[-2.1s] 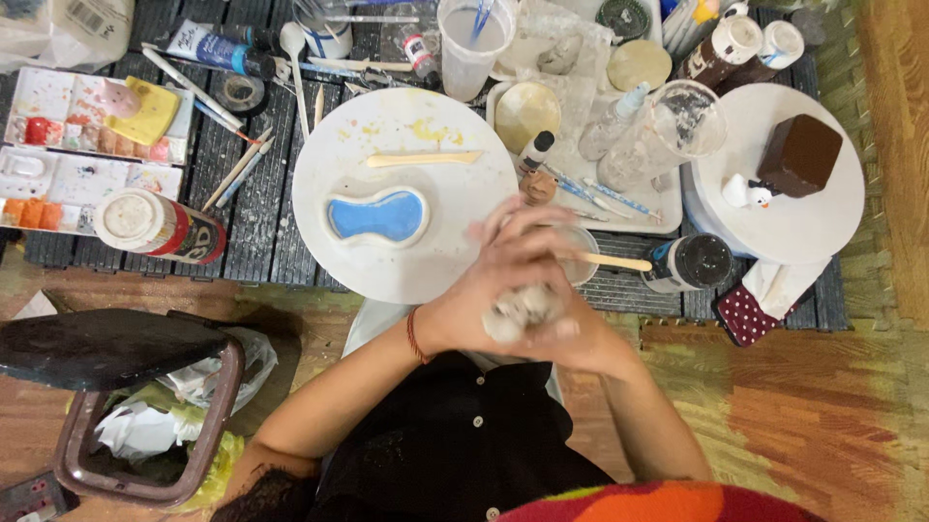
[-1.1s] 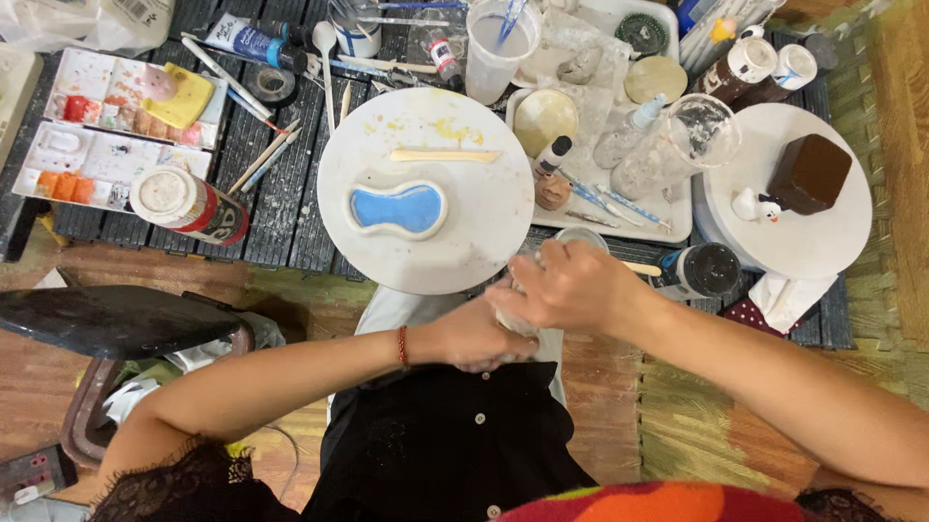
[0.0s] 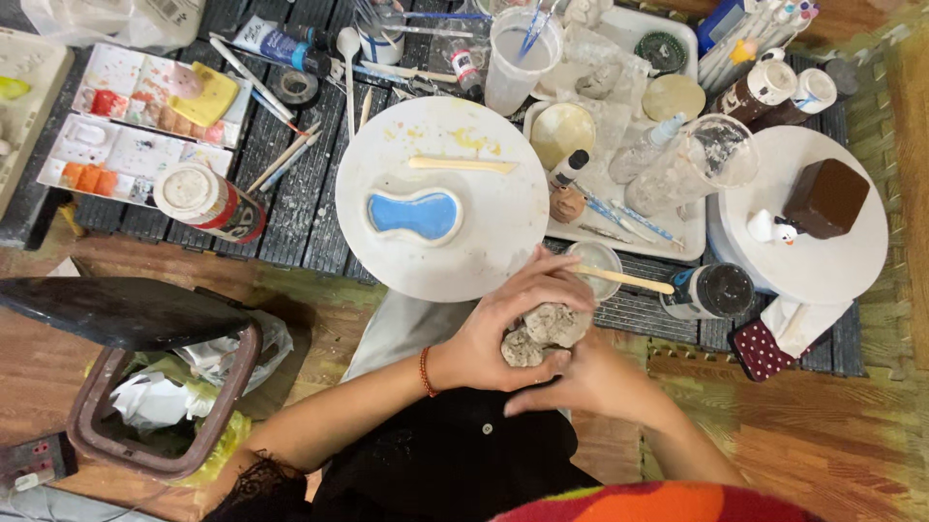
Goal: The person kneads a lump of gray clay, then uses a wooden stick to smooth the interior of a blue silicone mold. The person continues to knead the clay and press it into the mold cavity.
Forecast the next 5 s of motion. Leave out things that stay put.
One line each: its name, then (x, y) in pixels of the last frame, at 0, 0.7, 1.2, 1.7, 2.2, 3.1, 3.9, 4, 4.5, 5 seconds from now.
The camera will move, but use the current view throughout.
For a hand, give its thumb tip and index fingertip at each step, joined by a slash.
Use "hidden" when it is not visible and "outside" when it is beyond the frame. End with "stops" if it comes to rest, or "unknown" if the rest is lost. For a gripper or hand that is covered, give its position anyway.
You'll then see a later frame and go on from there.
gray clay lump: (546, 332) (539, 319) (556, 298) (594, 255) (635, 210) (550, 298) (572, 277) (584, 268) (562, 258) (544, 289)
left hand: (565, 358)/(582, 308) (611, 329)/(570, 338) (544, 286)/(603, 258) (550, 357)/(538, 340) (506, 275)/(517, 243) (546, 318)/(571, 245) (602, 289)/(585, 237) (541, 285)/(560, 174) (506, 295)/(502, 178) (554, 299)/(567, 190)
right hand: (516, 405)/(526, 299) (501, 334)/(522, 263) (575, 272)/(563, 251) (542, 309)/(546, 300) (600, 241)/(613, 198) (606, 322)/(622, 190) (559, 304)/(626, 204) (552, 308)/(647, 199) (517, 282)/(569, 213) (518, 313)/(535, 240)

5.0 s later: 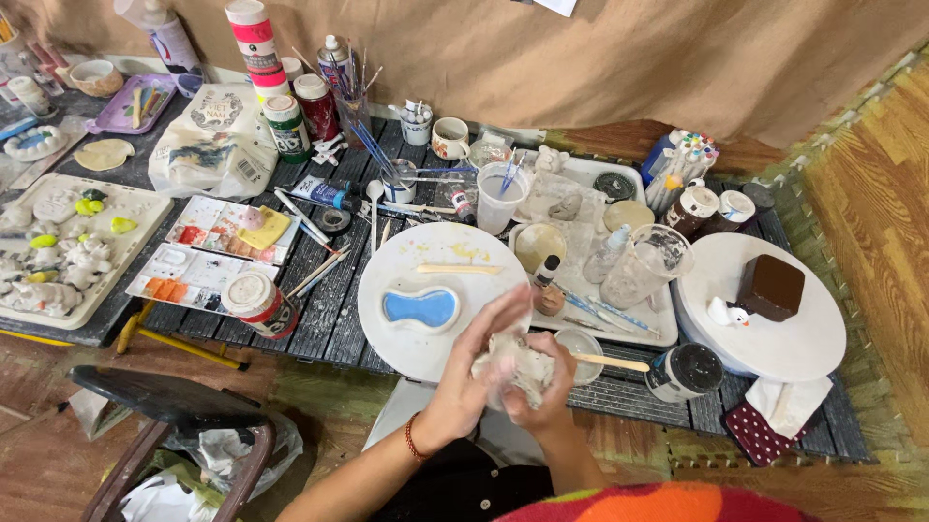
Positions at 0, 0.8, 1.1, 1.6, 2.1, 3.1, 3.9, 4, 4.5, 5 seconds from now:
gray clay lump: (517, 367) (483, 358) (504, 345) (555, 319) (544, 319) (508, 343) (552, 302) (564, 293) (496, 311) (485, 325)
left hand: (513, 358)/(522, 287) (474, 312)/(481, 341) (491, 342)/(498, 329) (511, 358)/(506, 287) (510, 328)/(551, 290) (485, 273)/(507, 304) (563, 334)/(527, 258) (551, 329)/(511, 257) (490, 293)/(498, 270) (503, 324)/(496, 319)
right hand: (500, 394)/(513, 336) (439, 370)/(508, 297) (487, 343)/(551, 288) (582, 304)/(583, 288) (579, 303)/(570, 309) (509, 371)/(530, 277) (582, 282)/(580, 280) (604, 274)/(602, 272) (544, 314)/(566, 283) (474, 384)/(509, 270)

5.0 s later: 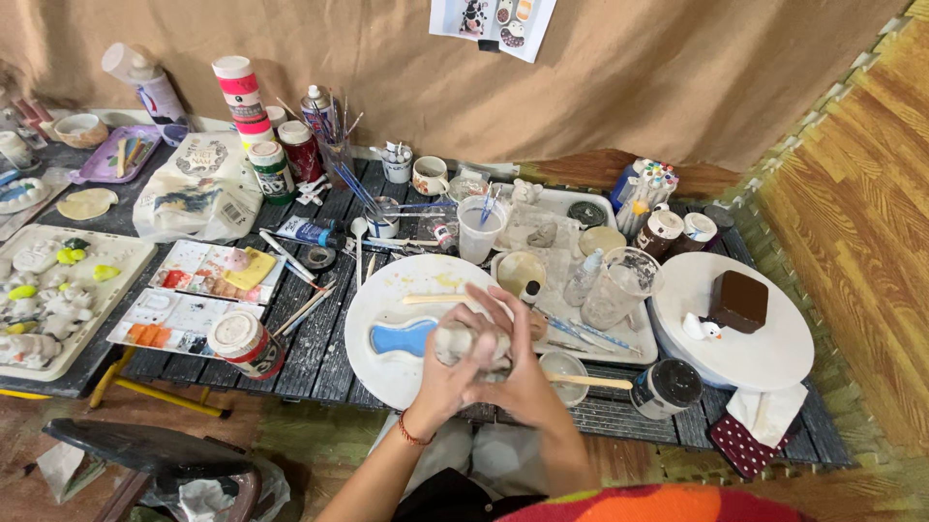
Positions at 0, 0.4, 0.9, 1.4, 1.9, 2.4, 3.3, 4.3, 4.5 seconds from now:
gray clay lump: (470, 344) (521, 383) (494, 381) (505, 375) (515, 371) (435, 325) (448, 367) (494, 365) (504, 374)
larger gray clay lump: hidden hidden hidden hidden hidden (570, 315) (524, 394) (532, 380) (535, 374)
left hand: (488, 342)/(482, 338) (505, 401)/(531, 373) (515, 407)/(530, 381) (505, 405)/(496, 395) (473, 392)/(497, 325) (471, 319)/(450, 349) (448, 318)/(440, 351) (524, 376)/(511, 333) (529, 369)/(523, 351)
right hand: (461, 401)/(492, 289) (514, 441)/(500, 306) (519, 377)/(495, 350) (520, 372)/(502, 349) (519, 408)/(506, 368) (549, 327)/(550, 300) (545, 361)/(510, 347) (567, 374)/(547, 343) (549, 378)/(546, 349)

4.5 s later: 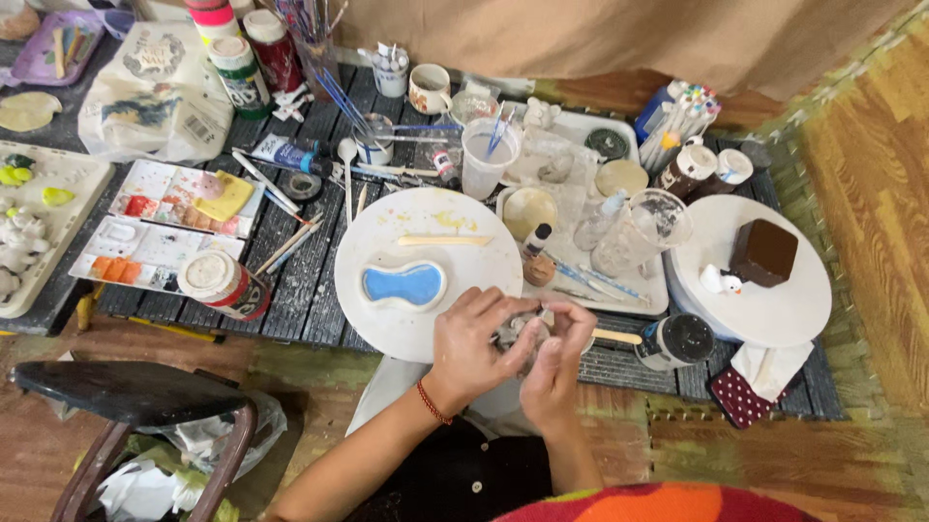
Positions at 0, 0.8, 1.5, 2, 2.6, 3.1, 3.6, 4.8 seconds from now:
gray clay lump: (508, 331) (487, 300) (481, 298) (476, 282) (485, 197) (519, 174) (536, 226) (537, 347)
larger gray clay lump: (541, 331) (522, 337) (541, 334) (544, 319) (583, 157) (557, 146) hidden hidden
left hand: (536, 326)/(530, 306) (508, 281)/(503, 301) (495, 266)/(491, 281) (490, 254)/(481, 265) (476, 164)/(495, 154) (517, 162)/(519, 143) (523, 193)/(525, 139) (500, 340)/(490, 249)
right hand: (557, 337)/(554, 303) (498, 335)/(546, 282) (558, 323)/(574, 282) (584, 296)/(548, 274) (582, 138)/(608, 121) (536, 153)/(559, 128) (570, 195)/(540, 181) (515, 344)/(551, 282)

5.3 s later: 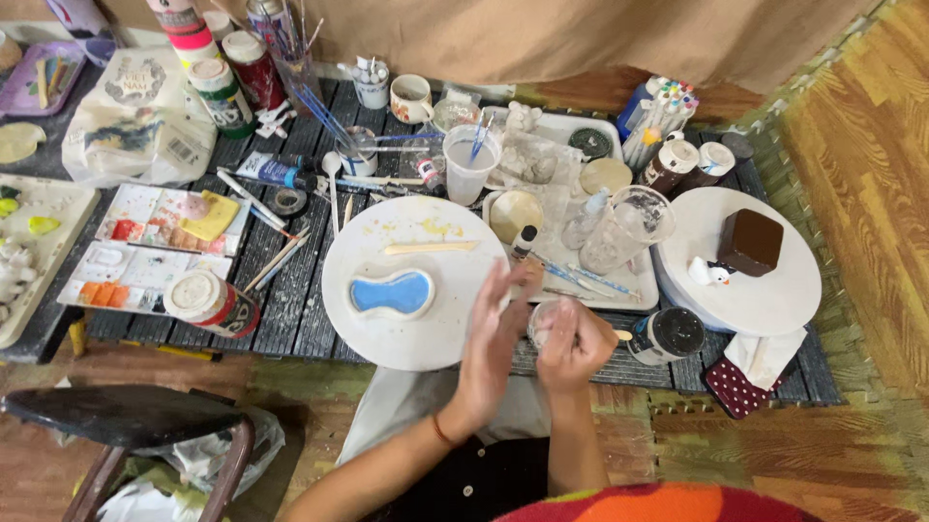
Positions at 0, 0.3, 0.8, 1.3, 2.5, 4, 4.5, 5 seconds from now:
gray clay lump: (549, 323) (484, 327) (495, 343) (555, 338) (319, 309) (509, 325) stops
blue mold with white rim: (389, 293) (389, 293) (389, 293) (389, 293) (390, 292) (601, 332) (589, 317) (573, 318)
left hand: (490, 314)/(500, 261) (468, 277)/(496, 293) (485, 296)/(506, 324) (524, 326)/(531, 291) (334, 294)/(342, 286) (530, 312)/(534, 295) (519, 312)/(529, 307) (520, 315)/(529, 310)
right hand: (563, 300)/(542, 319) (491, 388)/(506, 307) (481, 370)/(504, 304) (585, 328)/(551, 330) (396, 331)/(421, 247) (649, 353)/(631, 337) (604, 347)/(608, 323) (578, 361)/(586, 334)

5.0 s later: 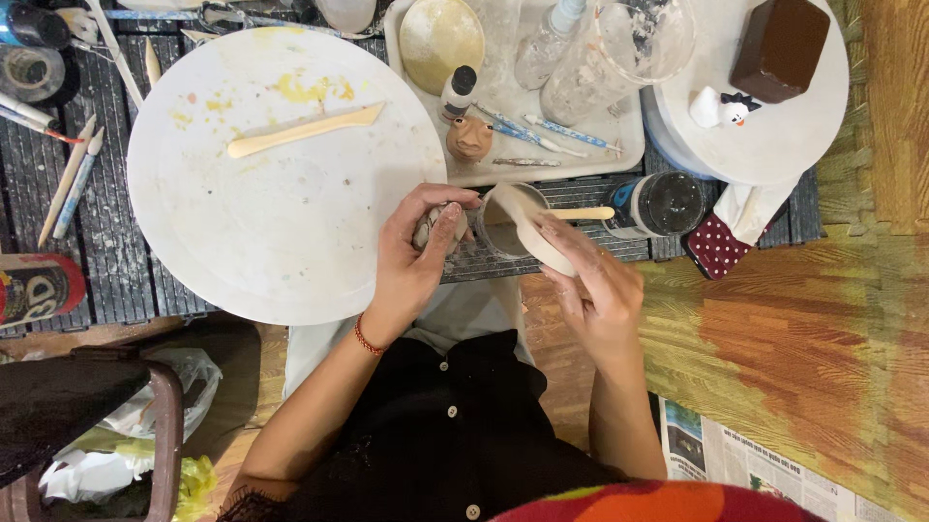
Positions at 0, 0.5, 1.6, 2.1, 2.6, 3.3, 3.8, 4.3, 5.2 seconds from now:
gray clay lump: (440, 228) (439, 227) (455, 238) (452, 241) (458, 236) (390, 221) (377, 196) stops
blue mold with white rim: (534, 229) (534, 221) (552, 234) (550, 233) (552, 220) (532, 219) (531, 227) (491, 203) (477, 192)
left hand: (457, 210)/(469, 198) (455, 212)/(468, 199) (509, 287)/(488, 200) (502, 289)/(484, 203) (509, 285)/(490, 186) (393, 193)/(388, 175) (482, 217)/(515, 188) (450, 222)/(459, 190) (436, 209)/(457, 177)
right hand: (540, 259)/(550, 230) (547, 254)/(555, 222) (621, 238)/(607, 212) (610, 243)/(606, 218) (583, 220)/(603, 192) (602, 191)/(586, 185) (598, 187)/(570, 185) (556, 221)/(566, 219) (538, 244)/(542, 243)

